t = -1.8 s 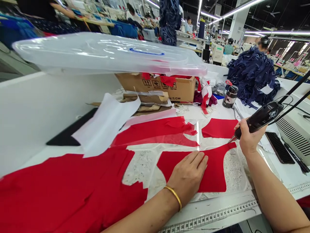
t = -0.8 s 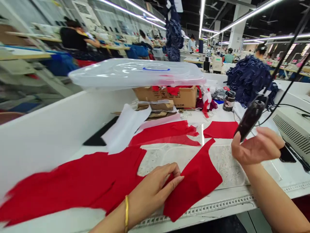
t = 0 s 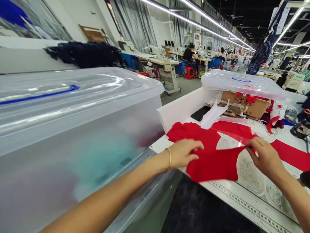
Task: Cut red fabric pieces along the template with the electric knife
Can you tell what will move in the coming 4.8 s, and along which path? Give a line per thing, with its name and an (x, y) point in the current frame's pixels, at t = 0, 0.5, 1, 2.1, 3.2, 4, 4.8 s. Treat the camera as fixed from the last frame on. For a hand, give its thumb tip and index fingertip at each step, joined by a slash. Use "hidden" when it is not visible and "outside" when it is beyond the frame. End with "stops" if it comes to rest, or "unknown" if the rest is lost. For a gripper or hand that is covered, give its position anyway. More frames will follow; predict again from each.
red fabric panel: (216, 164) (200, 143) (197, 141) hidden hidden hidden hidden
red fabric panel: (291, 155) (291, 155) (291, 155) (293, 158) (267, 169) (262, 172) (261, 171)
left hand: (197, 155)/(201, 152) (177, 131)/(181, 135) (179, 134)/(188, 134) (268, 162)/(265, 164) (236, 162)/(238, 169) (240, 196)/(253, 181) (249, 200)/(256, 177)
right hand: (247, 146)/(246, 150) (223, 157)/(220, 161) (257, 168)/(255, 169) (282, 165)/(281, 168) (285, 165)/(281, 165) (284, 161)/(278, 156) (280, 162)/(273, 154)

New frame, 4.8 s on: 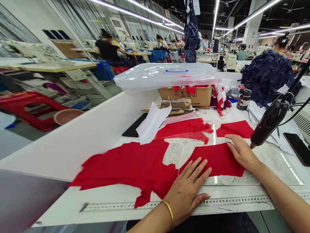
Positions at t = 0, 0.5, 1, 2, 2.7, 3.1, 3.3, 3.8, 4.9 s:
sheer red lining piece: (183, 129) (183, 129) (183, 129) (183, 129) (183, 129) (183, 129) (183, 129) (183, 129) (206, 152)
left hand: (209, 196)/(212, 169) (207, 193)/(209, 168) (207, 189)/(210, 166) (205, 187)/(209, 166) (204, 185)/(209, 166) (205, 184)/(210, 165) (205, 184)/(208, 164) (204, 185)/(207, 165) (192, 141)/(193, 145)
right hand: (228, 143)/(222, 138) (245, 169)/(244, 163) (252, 165)/(252, 168) (246, 167)/(246, 165) (251, 164)/(253, 162) (259, 165)/(260, 159) (261, 165)/(262, 159) (243, 159)/(238, 158) (227, 150)/(223, 154)

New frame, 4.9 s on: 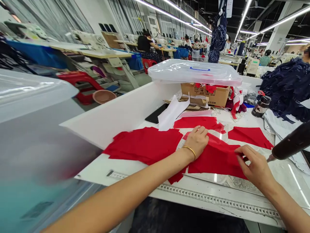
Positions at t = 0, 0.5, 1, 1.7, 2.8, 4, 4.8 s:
sheer red lining piece: (216, 151) (223, 159) (224, 161) (220, 160) (220, 159) (230, 156) (228, 158)
left hand: (204, 138)/(204, 142) (196, 160)/(205, 163) (208, 156)/(209, 156) (200, 147)/(208, 146) (193, 171)/(203, 159) (213, 184)/(220, 162) unknown
right hand: (239, 154)/(235, 156) (261, 175)/(254, 175) (267, 182)/(257, 175) (255, 162)/(252, 163) (246, 167)/(240, 164) (275, 179)/(270, 178) (269, 177)/(269, 167)

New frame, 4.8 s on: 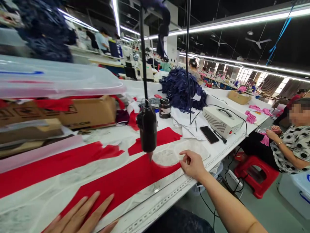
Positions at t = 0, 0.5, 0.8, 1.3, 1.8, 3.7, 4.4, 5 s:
black electric knife: (148, 126) (148, 126) (158, 123) (167, 127) (174, 125) (175, 119) (131, 121) (131, 122)
sheer red lining piece: (121, 182) (114, 186) stops
right hand: (181, 162)/(179, 155) (178, 154)/(181, 144) (150, 141)/(166, 123) (169, 139)/(174, 134) (174, 137)/(180, 133) (173, 129)/(180, 125) (144, 126)/(151, 121) (144, 126)/(151, 123)

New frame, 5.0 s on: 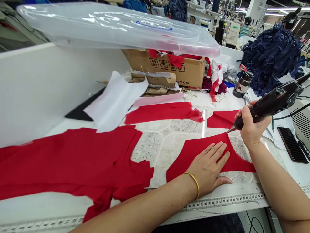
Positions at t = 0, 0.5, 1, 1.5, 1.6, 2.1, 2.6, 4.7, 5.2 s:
black electric knife: (269, 105) (239, 132) (237, 129) (221, 137) (217, 135) (185, 128) (175, 128) (218, 97) hidden
red fabric panel: (203, 155) (203, 155) (210, 154) (206, 149) (208, 150) (206, 154) stops
sheer red lining piece: (203, 155) (203, 155) (210, 154) (206, 149) (208, 150) (206, 154) stops
left hand: (234, 185)/(229, 154) (216, 202)/(213, 177) (186, 144)/(185, 140) (184, 144)/(183, 139) (186, 169)/(185, 156) (200, 213)/(193, 167) (198, 213)/(193, 168) (206, 189)/(201, 152) (203, 187)/(200, 152)
right hand: (242, 106)/(248, 105) (243, 117)/(250, 106) (222, 123)/(232, 113) (203, 133)/(214, 120) (198, 131)/(209, 118) (153, 135)/(164, 124) (146, 135)/(152, 122) (188, 103)/(198, 95) unknown

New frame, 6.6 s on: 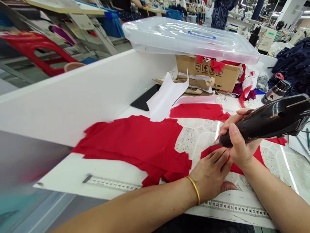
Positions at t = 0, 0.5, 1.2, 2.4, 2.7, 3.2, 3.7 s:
black electric knife: (269, 121) (270, 122) (286, 114) outside outside (302, 149) (290, 152)
left hand: (239, 192)/(231, 160) (239, 190)/(231, 159) (234, 180)/(227, 151) (232, 172)/(229, 151) (226, 162)/(231, 147) (217, 149)/(229, 139) (219, 150)/(229, 141)
right hand: (227, 126)/(238, 115) (231, 124)/(241, 115) (255, 113)/(260, 110) (291, 117)/(298, 115) (287, 117)/(292, 117) (262, 146)/(270, 135) (241, 152)/(250, 139)

